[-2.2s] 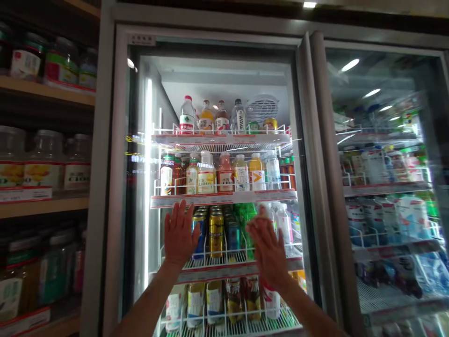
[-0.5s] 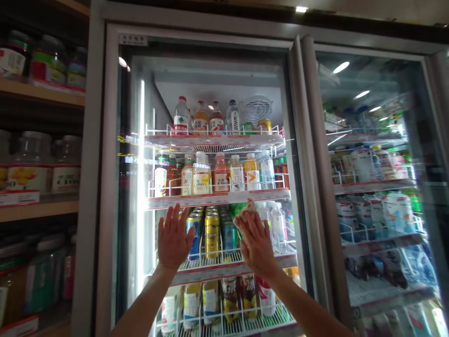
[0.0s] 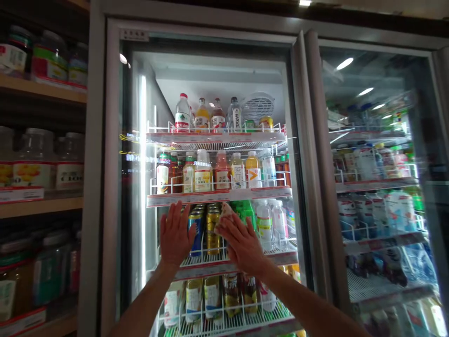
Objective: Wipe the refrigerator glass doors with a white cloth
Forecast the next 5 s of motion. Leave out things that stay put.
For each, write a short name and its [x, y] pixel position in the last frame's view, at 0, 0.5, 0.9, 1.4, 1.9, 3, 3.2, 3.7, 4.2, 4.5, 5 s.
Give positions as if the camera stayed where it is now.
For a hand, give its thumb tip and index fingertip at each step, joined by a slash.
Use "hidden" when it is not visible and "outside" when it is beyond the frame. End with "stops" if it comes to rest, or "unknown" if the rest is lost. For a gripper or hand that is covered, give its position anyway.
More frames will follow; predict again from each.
white patterned cloth: [225, 215] [257, 195] [232, 205] [256, 181] [270, 168] [245, 174] [227, 185] [228, 186] [190, 186] [212, 176] [212, 163]
left hand: [195, 223]/[190, 206] [194, 223]/[189, 206] [194, 223]/[190, 206] [193, 223]/[189, 206] [193, 223]/[189, 206] [193, 223]/[190, 207] [207, 209]/[206, 197] [250, 195]/[242, 185] [213, 200]/[207, 182] [219, 194]/[219, 176] [219, 181]/[218, 164]
right hand: [236, 237]/[225, 221] [258, 217]/[251, 201] [241, 225]/[229, 211] [259, 199]/[252, 185] [262, 189]/[256, 175] [248, 193]/[240, 176] [228, 214]/[217, 198] [273, 182]/[276, 166] [269, 184]/[273, 168] stops

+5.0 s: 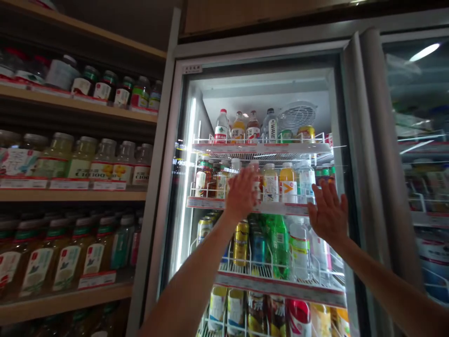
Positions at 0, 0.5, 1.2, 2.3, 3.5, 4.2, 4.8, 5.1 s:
white patterned cloth: [246, 172] [270, 187] [213, 174] [226, 158] [213, 171] [221, 198] [229, 190] [280, 235]
left hand: [251, 191]/[252, 174] [274, 207]/[276, 189] [230, 191]/[227, 174] [243, 172]/[241, 156] [230, 186]/[227, 169] [228, 216]/[230, 199] [249, 210]/[249, 192] [280, 252]/[287, 236]
right hand: [309, 203]/[313, 184] [310, 203]/[314, 183] [309, 202]/[315, 183] [310, 201]/[312, 183] [309, 202]/[314, 183] [309, 202]/[315, 184] [303, 214]/[306, 195] [304, 214]/[306, 195]

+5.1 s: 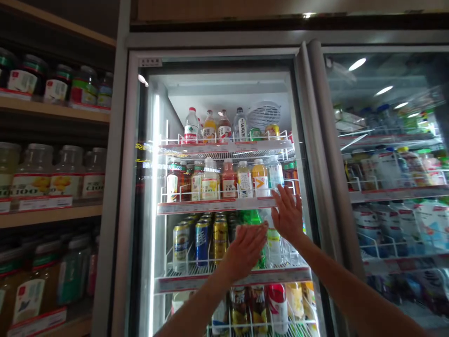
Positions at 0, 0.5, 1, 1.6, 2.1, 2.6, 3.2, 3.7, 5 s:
white patterned cloth: [253, 230] [235, 229] [200, 222] [151, 233] [153, 222] [176, 211] [186, 216] [183, 218] [148, 223]
left hand: [254, 246]/[260, 230] [239, 249]/[243, 231] [207, 243]/[206, 225] [177, 245]/[171, 229] [179, 234]/[171, 219] [200, 225]/[195, 208] [207, 233]/[201, 217] [203, 232]/[198, 215] [180, 233]/[173, 216]
right hand: [273, 207]/[273, 189] [264, 216]/[272, 197] [264, 218]/[272, 199] stops

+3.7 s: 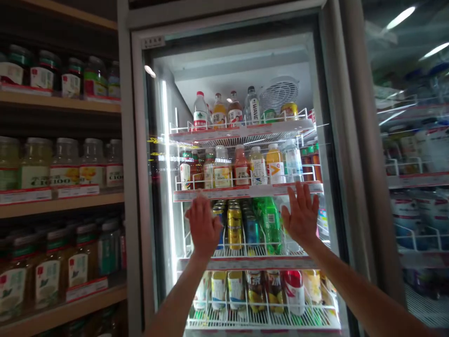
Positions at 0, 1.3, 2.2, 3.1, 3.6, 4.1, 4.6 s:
white patterned cloth: [197, 203] [165, 207] [228, 206] [216, 224] [223, 223] [206, 219] [187, 210]
left hand: [217, 217]/[211, 201] [195, 217]/[188, 202] [235, 224]/[236, 207] [225, 238]/[224, 222] [227, 240]/[230, 224] [216, 237]/[215, 220] [203, 223]/[198, 207]

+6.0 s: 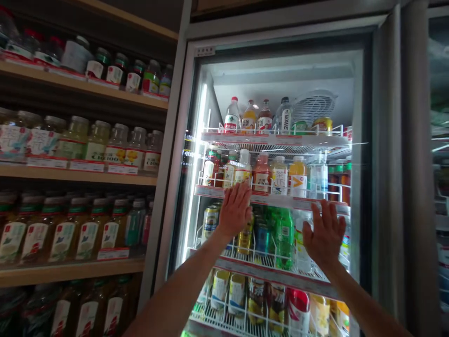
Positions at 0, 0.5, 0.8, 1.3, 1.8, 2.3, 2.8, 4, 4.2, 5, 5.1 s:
white patterned cloth: [240, 188] [235, 180] [248, 180] [248, 174] [248, 176] [256, 187] [275, 174] [336, 224] [268, 221] [310, 229] [283, 233]
left hand: [244, 204]/[246, 186] [242, 197]/[243, 180] [254, 197]/[256, 180] [256, 193]/[255, 174] [251, 195]/[255, 175] [254, 195]/[255, 178] [236, 195]/[229, 176] unknown
right hand: [305, 221]/[313, 202] [304, 221]/[314, 203] [305, 221]/[314, 203] [304, 221]/[314, 203] [305, 221]/[314, 204] [289, 216]/[294, 196] [273, 195]/[273, 179] [307, 240]/[311, 220] [270, 246]/[264, 225] [295, 250]/[297, 229] [284, 256]/[281, 234]

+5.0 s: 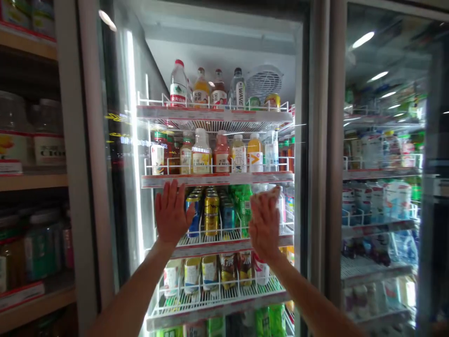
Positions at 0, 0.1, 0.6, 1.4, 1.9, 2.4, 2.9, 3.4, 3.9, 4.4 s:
white patterned cloth: [266, 199] [244, 209] [248, 220] [274, 226] [266, 220] [227, 225] [237, 210] [257, 194] [281, 190] [274, 178]
left hand: [193, 204]/[184, 184] [193, 204]/[184, 184] [193, 204]/[185, 185] [193, 205]/[185, 185] [193, 204]/[185, 185] [189, 215]/[182, 197] stops
right hand: [255, 221]/[256, 202] [246, 229]/[242, 211] [248, 243]/[241, 225] [260, 251]/[259, 231] [255, 246]/[254, 226] [233, 248]/[224, 230] [242, 231]/[232, 218] [255, 213]/[250, 197] [269, 206]/[269, 191] [259, 198]/[259, 182]

